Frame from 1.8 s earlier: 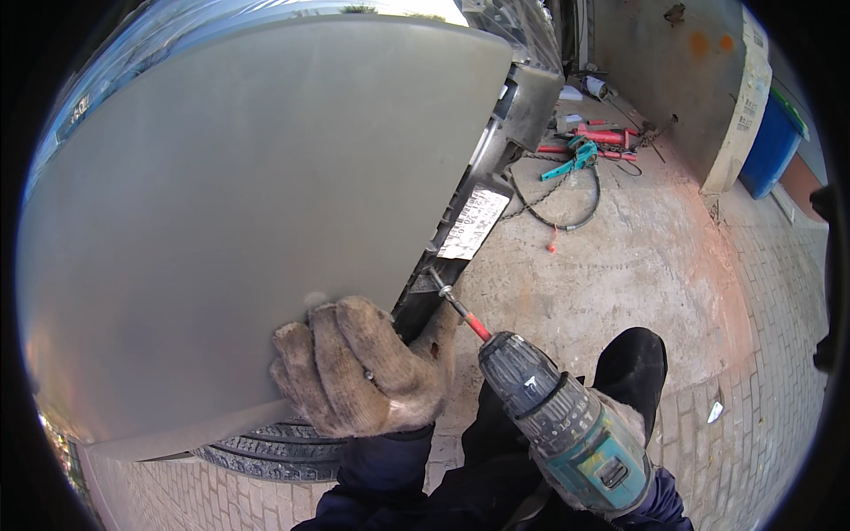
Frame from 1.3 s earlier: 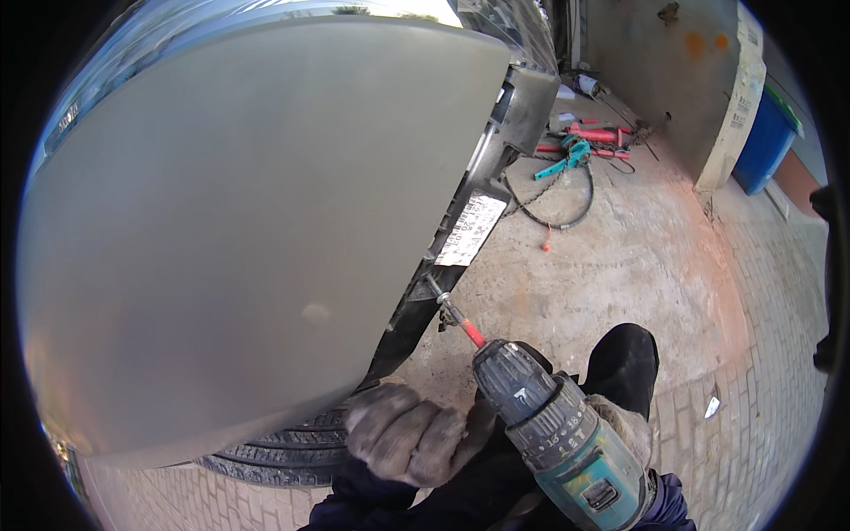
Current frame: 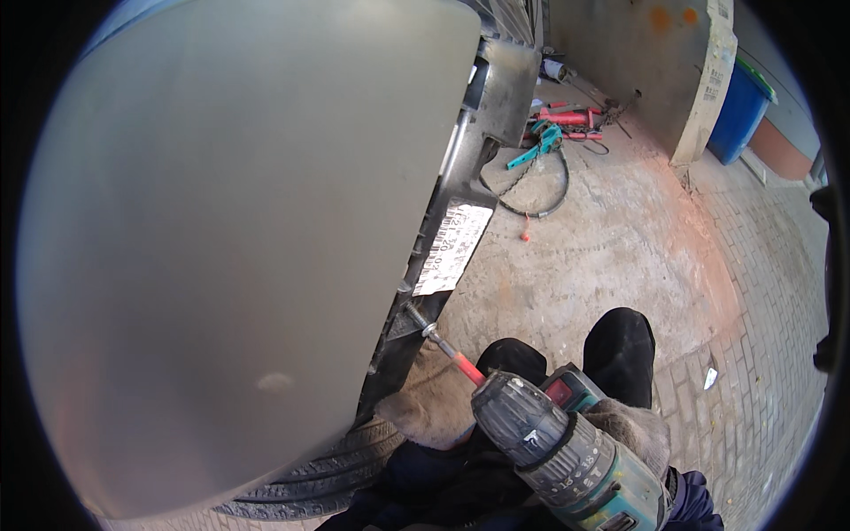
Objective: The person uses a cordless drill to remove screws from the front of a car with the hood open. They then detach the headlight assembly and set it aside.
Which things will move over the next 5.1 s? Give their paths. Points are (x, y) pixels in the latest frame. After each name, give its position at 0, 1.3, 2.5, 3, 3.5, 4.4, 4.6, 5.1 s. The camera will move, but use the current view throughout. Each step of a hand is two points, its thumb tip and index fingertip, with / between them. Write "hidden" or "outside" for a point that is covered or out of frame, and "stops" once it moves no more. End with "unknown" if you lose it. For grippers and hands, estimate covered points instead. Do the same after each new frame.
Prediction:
teal cordless drill: (574, 465) (575, 465) (563, 453) (565, 439) (561, 433) (552, 422) stops
silver screw: (422, 323) (425, 323) (421, 314) (415, 311) (412, 308) (406, 303) stops
left hand: (390, 389)/(379, 322) (380, 405)/(355, 322) (364, 406)/(389, 309) (378, 411)/(388, 323) (371, 400)/(394, 325) (376, 358)/(373, 318) (391, 347)/(380, 320) (371, 353)/(372, 321)
right hand: (556, 483)/(560, 437) (555, 468)/(563, 430) (549, 471)/(558, 421) (572, 440)/(549, 382) (595, 427)/(540, 386) (553, 457)/(551, 396) (551, 458)/(550, 400) (550, 463)/(552, 400)

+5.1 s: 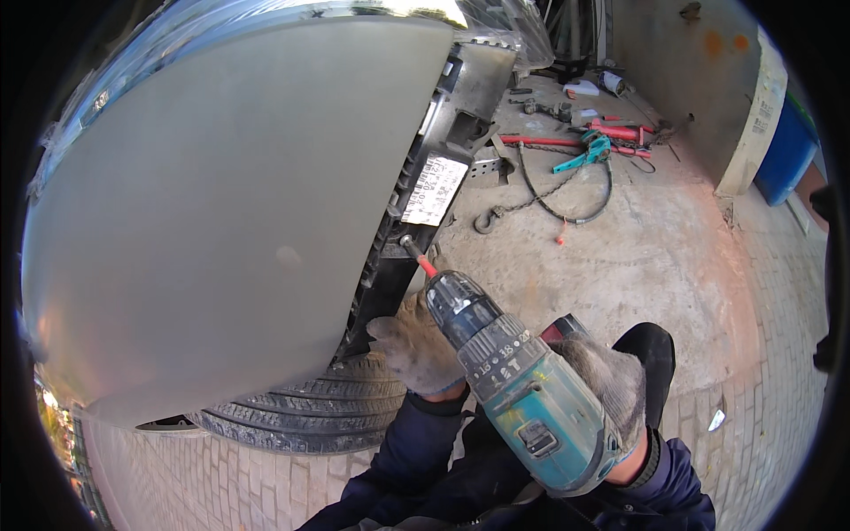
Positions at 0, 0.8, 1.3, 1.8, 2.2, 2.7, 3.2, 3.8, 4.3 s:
teal cordless drill: (521, 385) (513, 378) (502, 391) (487, 398) (483, 401) (583, 383) (572, 368) (559, 375) (550, 384)
silver screw: (405, 240) (402, 239) (393, 241) (385, 243) (389, 240) (394, 214) stops
left hand: (386, 307)/(393, 282) (346, 320)/(408, 276) (348, 323)/(367, 268) (347, 339)/(362, 287) (353, 347)/(378, 302) (367, 328)/(387, 257) (432, 343)/(441, 314) (431, 376)/(425, 346) (420, 377)/(422, 352)
right hand: (515, 430)/(527, 364) (513, 420)/(530, 352) (523, 415)/(537, 359) (531, 400)/(532, 358) (519, 407)/(527, 360) (575, 388)/(567, 357) (565, 384)/(555, 360) (558, 399)/(552, 379) (550, 408)/(546, 387)

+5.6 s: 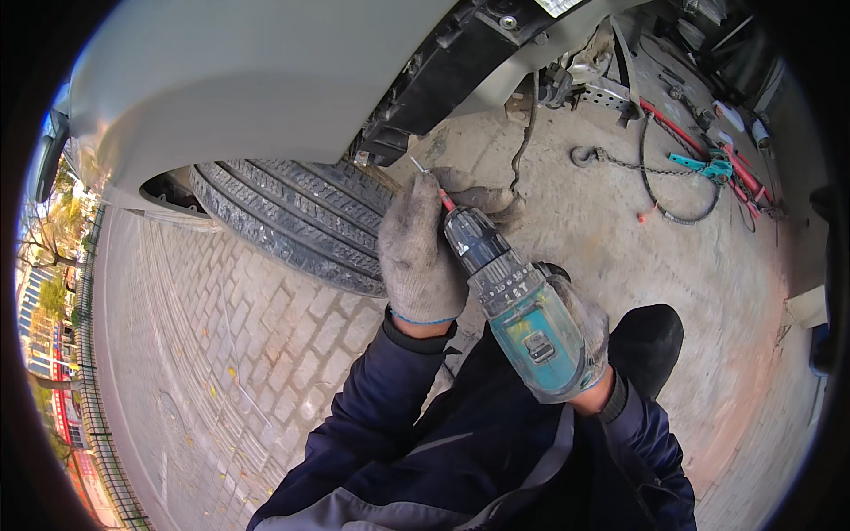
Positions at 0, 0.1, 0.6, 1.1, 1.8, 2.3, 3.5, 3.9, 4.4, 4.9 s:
teal cordless drill: (518, 303) (518, 299) (533, 281) (543, 272) (542, 290) (512, 293) (469, 305) (458, 308) (462, 310) (458, 298)
silver screw: (417, 165) (419, 160) (381, 184) (395, 210) (416, 164) (416, 151) (393, 159) (397, 160) (402, 159) (406, 154)
left hand: (444, 190)/(450, 184) (455, 194)/(443, 181) (320, 191)/(352, 162) (371, 166)/(290, 150) (382, 154)/(285, 133) (384, 144)/(294, 127) (388, 136)/(277, 126) (378, 141)/(275, 138) (364, 145)/(281, 136) (395, 148)/(293, 122)
right hand: (503, 350)/(518, 295) (499, 346)/(512, 293) (502, 324)/(494, 278) (517, 315)/(513, 268) (496, 325)/(506, 272) (472, 329)/(480, 282) (492, 282)/(460, 258) (491, 282)/(461, 254) (480, 281)/(458, 261) (485, 268)/(465, 253)

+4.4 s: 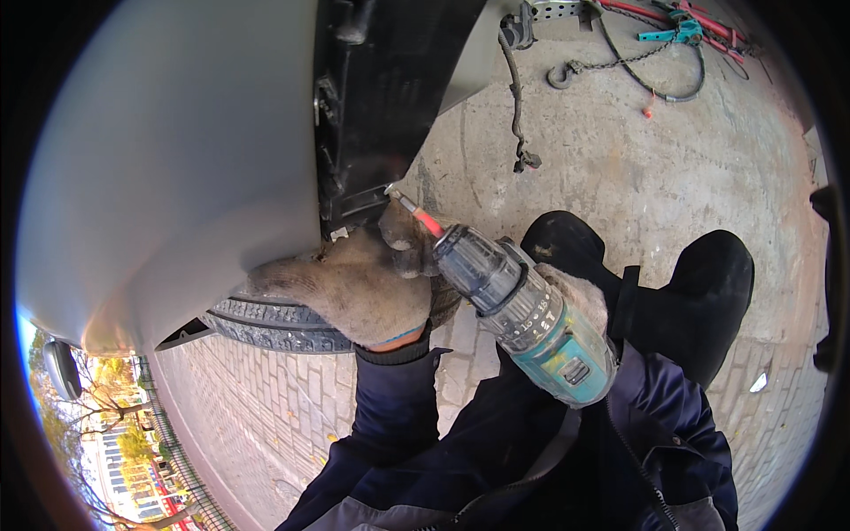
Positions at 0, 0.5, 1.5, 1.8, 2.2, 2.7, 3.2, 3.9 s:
teal cordless drill: (535, 321) (529, 320) (521, 312) (518, 309) (513, 305) (485, 320) (540, 338) (678, 221)
silver screw: (390, 190) (391, 188) (394, 178) (397, 177) (398, 173) hidden hidden hidden
left hand: (340, 206)/(246, 253) (375, 190)/(244, 243) (357, 201)/(274, 212) (372, 197)/(266, 215) (381, 208)/(246, 254) (386, 190)/(249, 236) (406, 214)/(288, 199) (241, 299)/(289, 218)
right hand: (541, 283)/(508, 270) (543, 273)/(515, 267) (550, 263)/(501, 262) (559, 262)/(513, 258) (546, 277)/(505, 263) (492, 360)/(489, 295) (536, 357)/(533, 308) (654, 231)/(660, 215)

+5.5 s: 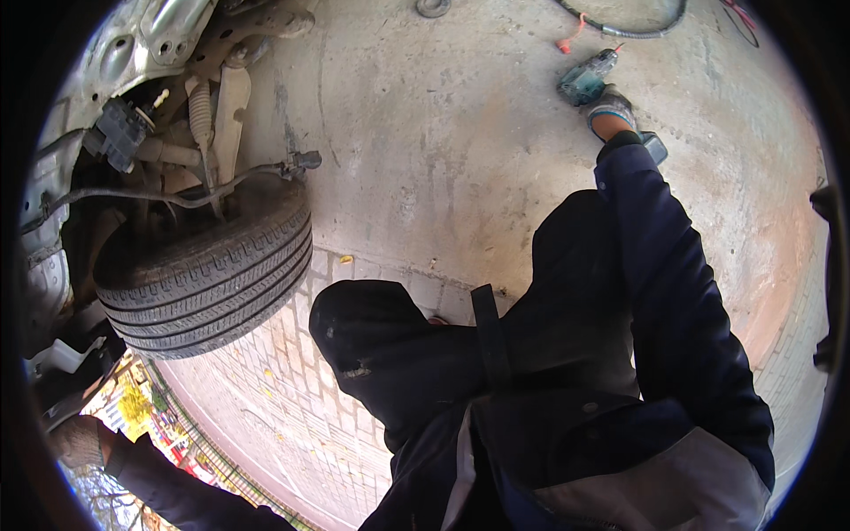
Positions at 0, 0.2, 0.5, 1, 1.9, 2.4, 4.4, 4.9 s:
right hand: (584, 101)/(599, 91) (585, 104)/(600, 94) (590, 105)/(599, 97) (592, 106)/(600, 97) (143, 44)/(144, 39) unknown

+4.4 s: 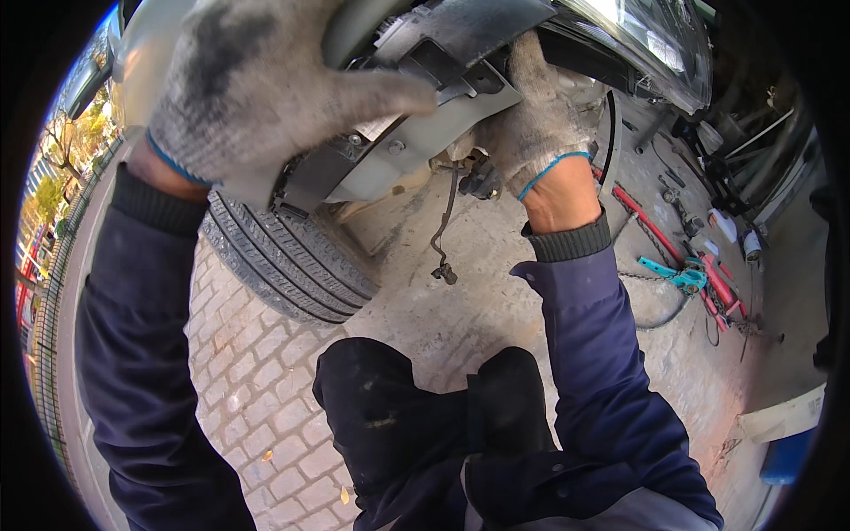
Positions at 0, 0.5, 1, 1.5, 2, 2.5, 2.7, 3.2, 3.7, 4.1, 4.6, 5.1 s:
left hand: (379, 32)/outside (398, 38)/outside (427, 50)/outside (420, 47)/outside (429, 74)/outside (408, 119)/outside (411, 123)/outside (449, 137)/outside (497, 247)/(467, 206) (402, 156)/(430, 106) (410, 158)/(431, 109) (380, 153)/(449, 111)
right hand: (527, 36)/(484, 32) (527, 35)/(485, 30) (524, 15)/(462, 6) (536, 22)/(482, 12) (526, 40)/(487, 31) (463, 125)/(469, 52) (453, 126)/(457, 56) (462, 122)/(483, 41) (554, 46)/(502, 65) (552, 48)/(518, 62) (555, 61)/(526, 63) (527, 72)/(518, 76)

